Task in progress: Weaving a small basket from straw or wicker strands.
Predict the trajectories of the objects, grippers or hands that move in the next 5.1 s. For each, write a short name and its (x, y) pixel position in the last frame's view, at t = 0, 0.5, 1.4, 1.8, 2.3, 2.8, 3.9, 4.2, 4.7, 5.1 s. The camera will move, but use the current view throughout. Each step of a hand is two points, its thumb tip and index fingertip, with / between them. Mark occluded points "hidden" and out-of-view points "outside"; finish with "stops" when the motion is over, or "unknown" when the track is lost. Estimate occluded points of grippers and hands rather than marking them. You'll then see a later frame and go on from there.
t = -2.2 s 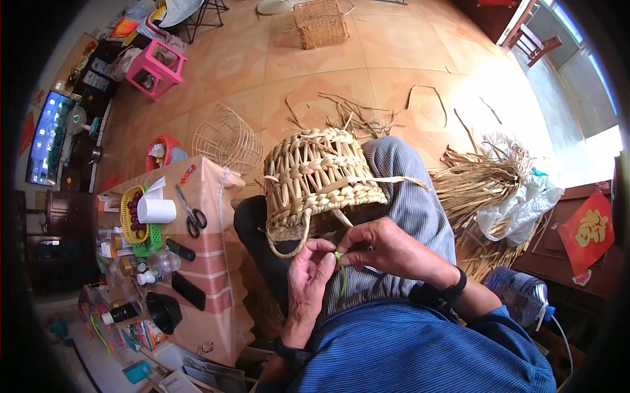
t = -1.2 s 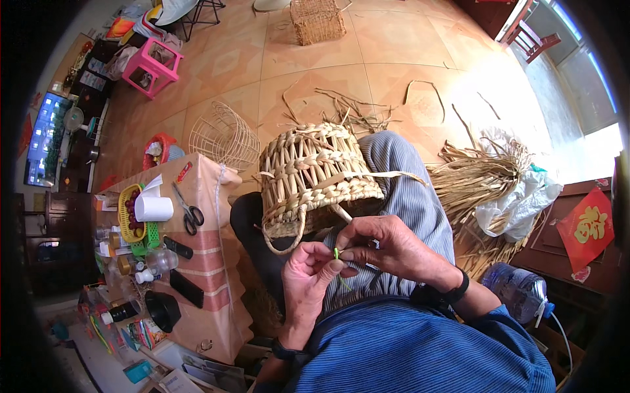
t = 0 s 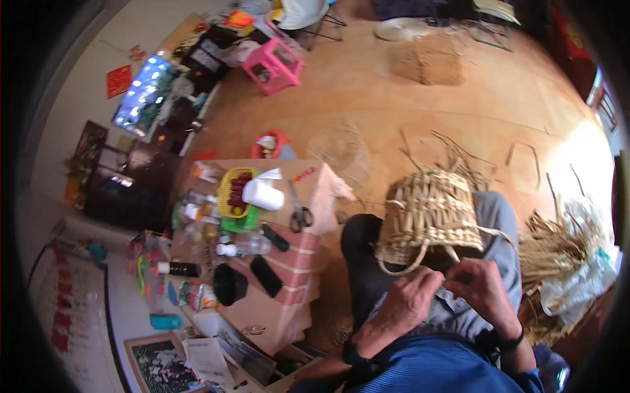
green plastic weaving needle: (434, 280) (435, 274) (443, 275) (446, 275) (430, 271) (429, 276) (430, 279) stops
flat straw weaving strand: (452, 254) (443, 258) (454, 259) (453, 263) (444, 257) (454, 266) (458, 266) (451, 266) (461, 267) (462, 268)
left hand: (433, 284)/(436, 280) (431, 277)/(426, 272) (443, 277)/(438, 275) (449, 277)/(445, 279) (425, 273)/(429, 274) (426, 278)/(425, 280) (433, 280)/(427, 281) (431, 283)/(426, 282) (429, 283)/(422, 281) (426, 281)/(422, 278)
right hand: (446, 286)/(450, 283) (437, 294)/(442, 283) (452, 282)/(453, 284) (451, 287)/(457, 289) (437, 287)/(440, 279) (435, 295)/(441, 289) (438, 294)/(443, 287) (436, 296)/(439, 289) (439, 296)/(444, 292) (438, 296)/(444, 293)

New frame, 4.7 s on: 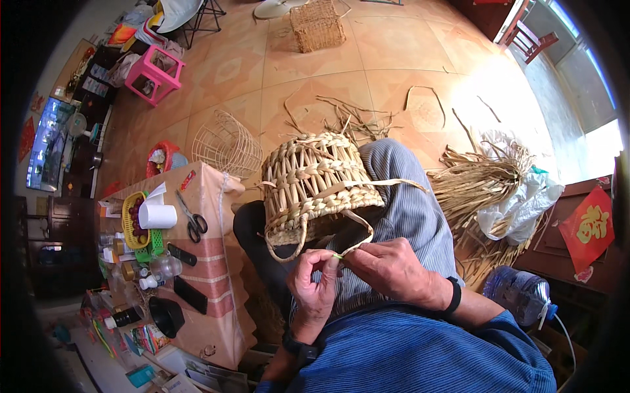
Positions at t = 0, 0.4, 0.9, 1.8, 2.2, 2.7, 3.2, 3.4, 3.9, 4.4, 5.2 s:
green plastic weaving needle: (337, 255) (337, 256) (336, 256) (337, 258) (333, 249) (355, 241) (356, 238) (355, 239) (357, 244) (340, 247) (359, 235)
flat straw weaving strand: (369, 232) (371, 232) (369, 233) (362, 233) (357, 227) (371, 222) (371, 219) (372, 220) (375, 223) (365, 225) (362, 222)
left hand: (338, 258)/(330, 257) (336, 256)/(330, 254) (337, 261)/(332, 252) (344, 266)/(334, 253) (339, 256)/(335, 247) (349, 244)/(352, 239) (353, 240)/(353, 239) (351, 241)/(350, 238) (353, 248)/(353, 243) (311, 245)/(336, 246) (356, 247)/(350, 250)
right hand: (354, 268)/(358, 263) (354, 268)/(359, 264) (352, 271)/(356, 265) (350, 271)/(354, 267) (346, 265)/(351, 259) (361, 253)/(368, 254) (362, 252)/(370, 253) (362, 252)/(369, 253) (365, 257)/(368, 255) (349, 261)/(352, 257) (366, 252)/(363, 249)

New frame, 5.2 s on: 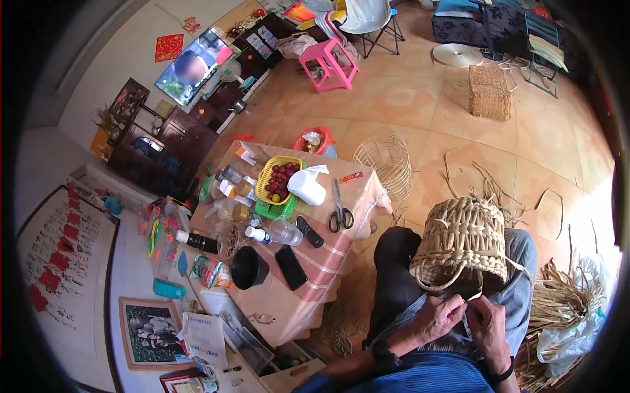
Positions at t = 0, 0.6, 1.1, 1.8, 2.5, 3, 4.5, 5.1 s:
woven straw basket with loop handle: (463, 243) (463, 243) (463, 243) (463, 243) (461, 247) (461, 248) (459, 251) (454, 256)
green plastic weaving needle: (473, 297) (484, 295) (490, 335) (495, 292) (481, 303) hidden hidden hidden
flat straw weaving strand: (480, 288) (473, 302) (470, 300) (471, 293) (456, 299) hidden (445, 318) hidden
left hand: (465, 305)/(459, 306) (458, 309)/(452, 314) (443, 307)/(442, 311) (449, 281)/(459, 272) (457, 286)/(454, 260) (449, 297)/(443, 276) (435, 281)/(449, 278) (438, 289)/(449, 287)
right hand: (469, 313)/(469, 309) (484, 307)/(490, 293) (485, 324)/(478, 316) (491, 298)/(481, 301) (473, 308)/(471, 304) (449, 296)/(450, 281) (446, 298)/(442, 284) (438, 309)/(436, 292)

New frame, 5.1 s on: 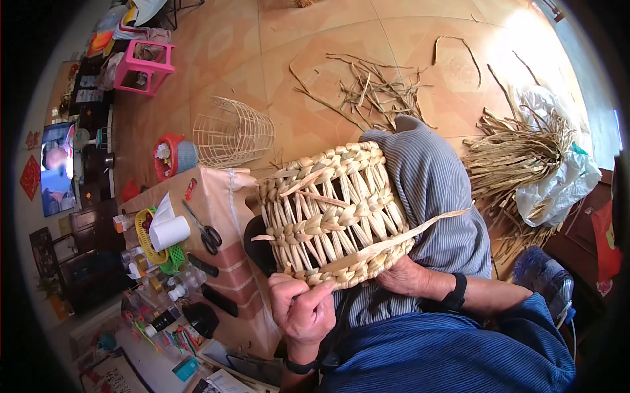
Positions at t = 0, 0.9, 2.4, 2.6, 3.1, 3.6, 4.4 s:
right hand: (359, 271)/(343, 256) (357, 270)/(343, 263) (361, 287)/(351, 266) (361, 277)/(349, 258) (362, 274)/(350, 261) (363, 279)/(349, 264) (362, 279)/(353, 265)

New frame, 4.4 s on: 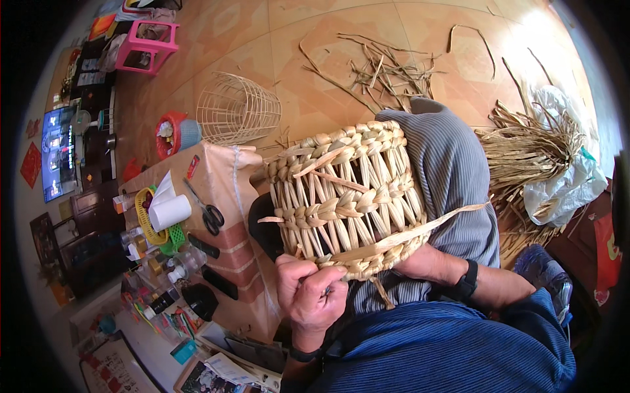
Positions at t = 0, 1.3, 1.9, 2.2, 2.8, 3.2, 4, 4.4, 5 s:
green plastic weaving needle: hidden hidden hidden hidden hidden hidden (357, 244) (358, 259) (360, 293)
flat straw weaving strand: (382, 293) (380, 290) (375, 287) (371, 284) hidden hidden hidden hidden hidden
left hand: (330, 273)/(339, 269) (333, 276)/(344, 269) (331, 273)/(346, 267) (331, 277)/(342, 270) (332, 279)/(341, 269) (332, 277)/(336, 270) (370, 264)/(341, 242) (366, 258)/(341, 239) (363, 260)/(348, 249)
right hand: (370, 265)/(361, 250) (374, 262)/(364, 245) (369, 259)/(359, 243) (369, 262)/(359, 245) (373, 263)/(358, 245) (373, 258)/(359, 245) (378, 270)/(374, 254) (369, 265)/(360, 258) (373, 295)/(378, 282)

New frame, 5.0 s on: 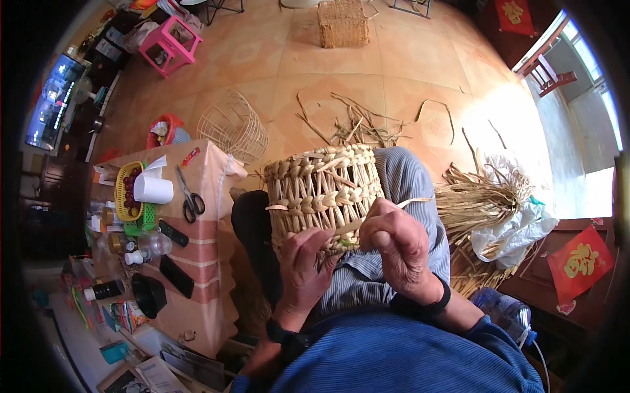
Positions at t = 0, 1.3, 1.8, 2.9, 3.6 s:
green plastic weaving needle: (348, 243) (421, 242) (449, 222) (446, 206) (449, 227)
flat straw weaving strand: hidden (351, 241) (375, 241) (377, 223) (368, 245)
left hand: (336, 251)/(329, 232) (343, 254)/(324, 231) (343, 256)/(321, 237) (355, 266)/(345, 232) (326, 255)/(308, 219)
right hand: (359, 239)/(361, 236) (354, 247)/(353, 235) (399, 243)/(396, 241) (416, 233)/(405, 228) (420, 245)/(408, 248)

